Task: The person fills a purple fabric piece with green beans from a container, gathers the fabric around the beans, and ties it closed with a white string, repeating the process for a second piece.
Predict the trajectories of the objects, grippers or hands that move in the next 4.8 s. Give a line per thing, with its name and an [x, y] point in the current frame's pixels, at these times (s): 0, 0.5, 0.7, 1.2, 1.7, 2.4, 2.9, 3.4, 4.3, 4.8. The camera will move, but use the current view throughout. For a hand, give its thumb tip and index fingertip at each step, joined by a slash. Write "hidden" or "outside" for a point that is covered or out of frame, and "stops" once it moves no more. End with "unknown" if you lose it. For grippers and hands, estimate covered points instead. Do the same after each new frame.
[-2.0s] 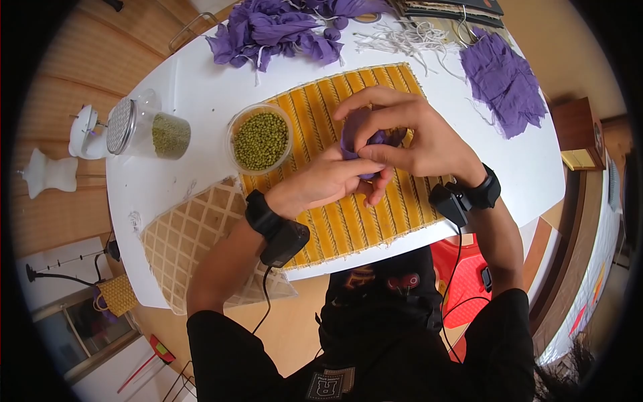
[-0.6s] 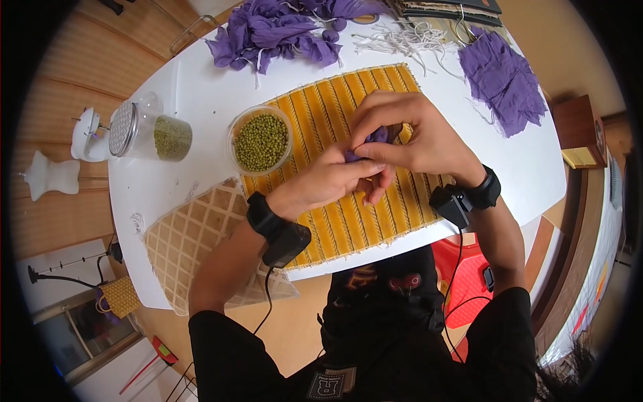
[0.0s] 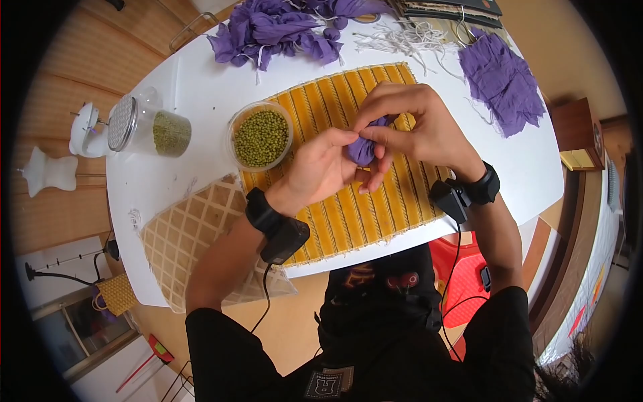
purple fabric bean pouch: [365, 145] [361, 144] [355, 150] [347, 143] [358, 144] [354, 140] [368, 128] [376, 127] [376, 148] [364, 141]
left hand: [353, 128]/[377, 151] [355, 126]/[362, 145] [355, 128]/[367, 142] [346, 115]/[347, 138] [359, 120]/[364, 138] [350, 116]/[357, 138] [371, 138]/[365, 127] [364, 126]/[368, 111] [382, 158]/[380, 157] [375, 147]/[376, 142]
right hand: [371, 135]/[363, 127] [365, 139]/[357, 129] [365, 138]/[354, 124] [368, 125]/[353, 114] [373, 129]/[370, 114] [369, 121]/[367, 115] [368, 115]/[378, 135] [366, 110]/[392, 136] [424, 55]/[426, 54] [447, 13]/[445, 11]

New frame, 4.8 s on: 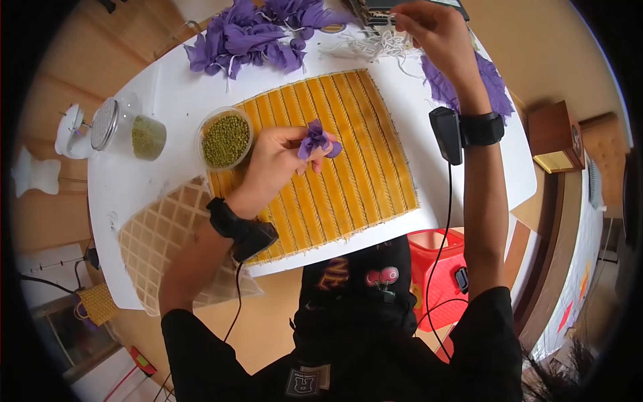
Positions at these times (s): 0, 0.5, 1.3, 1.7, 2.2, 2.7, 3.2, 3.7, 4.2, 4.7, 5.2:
purple fabric bean pouch: [318, 142] [308, 133] [305, 128] [310, 130] [308, 131] [307, 132] [304, 130] [299, 124] [303, 119] stops
white string: [393, 24] [371, 77] [322, 139] [324, 141] [322, 136] [323, 129] [324, 123] [317, 117] [311, 112] [313, 117] [313, 121]
left hand: [328, 146]/[331, 142] [319, 138]/[325, 135] [315, 128]/[324, 140] [319, 136]/[324, 139] [315, 133]/[324, 131] [313, 134]/[320, 128] [312, 131]/[318, 124] [306, 124]/[310, 116] [305, 120]/[303, 114] [307, 125]/[306, 120] [310, 127]/[307, 119]
right hand: [401, 17]/[400, 16] [384, 68]/[380, 67] [337, 126]/[340, 125] [333, 130]/[338, 130] [330, 123]/[332, 125] [333, 117]/[333, 120] [331, 118]/[324, 112] [303, 146]/[302, 111] [306, 127]/[304, 115] [314, 126]/[313, 125] [316, 127]/[316, 123]

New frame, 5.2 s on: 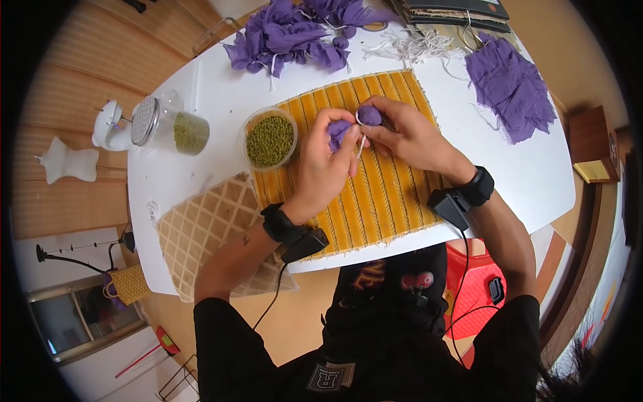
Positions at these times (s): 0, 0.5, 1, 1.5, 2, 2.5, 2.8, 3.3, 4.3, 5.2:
purple fabric bean pouch: [354, 123] [356, 127] [355, 124] [346, 118] [347, 116] [352, 120] [358, 125] [373, 147] [366, 138] [366, 144]
white string: [360, 124] [364, 130] [360, 130] [359, 125] [361, 119] [363, 130] [365, 128] [376, 133] [364, 124] [366, 129]
left hand: [356, 130]/[353, 122] [359, 130]/[358, 124] [357, 129]/[361, 128] [347, 123]/[353, 122] [351, 123]/[353, 120] [354, 124]/[359, 118] [358, 129]/[363, 123] [371, 147]/[372, 145] [367, 139]/[366, 138] [370, 145]/[365, 140]
right hand: [363, 130]/[362, 126] [367, 136]/[364, 130] [367, 128]/[360, 111] [361, 133]/[357, 129] [362, 122]/[361, 122] [369, 125]/[371, 139] [379, 117]/[375, 126] [377, 125]/[377, 125] [373, 121]/[374, 124] [374, 120]/[370, 117]

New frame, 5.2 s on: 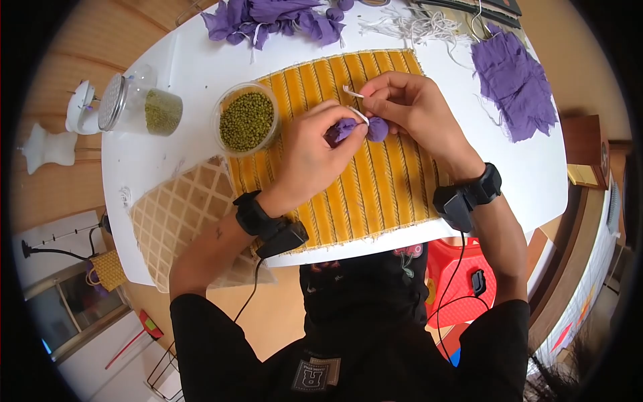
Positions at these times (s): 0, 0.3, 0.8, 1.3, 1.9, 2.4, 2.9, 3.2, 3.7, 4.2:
purple fabric bean pouch: [358, 129] [356, 128] [351, 127] [351, 130] [349, 132] [343, 129] [349, 133] stops
right hand: [370, 103]/[365, 98] [373, 99]/[365, 99] [363, 115]/[358, 113] [364, 109]/[357, 108] [377, 92]/[368, 78] [365, 114]/[362, 111] [371, 103]/[357, 89] [373, 111]/[359, 101] [371, 121]/[362, 121] [366, 115]/[363, 115]

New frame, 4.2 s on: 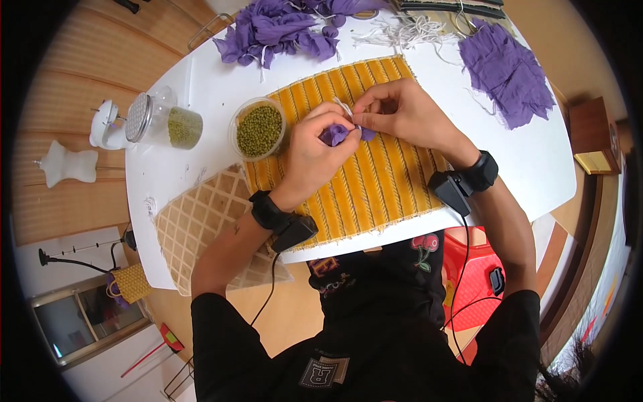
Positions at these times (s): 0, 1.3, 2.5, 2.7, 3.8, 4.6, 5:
white string: [348, 112] [356, 111] [357, 124] stops
right hand: [361, 117]/[359, 118] [368, 91]/[363, 92] [360, 118]/[360, 120] [363, 118]/[361, 119] [363, 111]/[360, 110] [363, 119]/[370, 118] [366, 122]/[369, 118]

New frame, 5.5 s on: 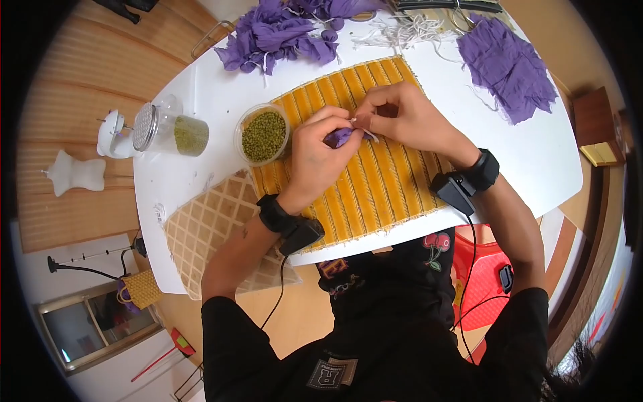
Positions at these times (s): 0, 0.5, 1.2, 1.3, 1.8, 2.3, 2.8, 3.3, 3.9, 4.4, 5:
purple fabric bean pouch: [344, 137] [345, 136] [348, 139] [350, 137] [356, 133] [356, 134] [359, 135] [361, 137] [352, 131] [348, 131] [347, 135]
white string: [361, 127] [359, 125] [356, 126] [361, 123] [365, 115] [362, 119] [364, 117] [374, 112] [374, 114] [374, 121] [364, 127]
right hand: [366, 121]/[362, 121] [364, 121]/[354, 118] [365, 123]/[366, 122] [366, 117]/[368, 117] [374, 100]/[374, 98] [367, 103]/[368, 103] [372, 98]/[372, 98] [383, 77]/[386, 80] [380, 87]/[376, 83] [373, 106]/[367, 100] [371, 124]/[374, 124]

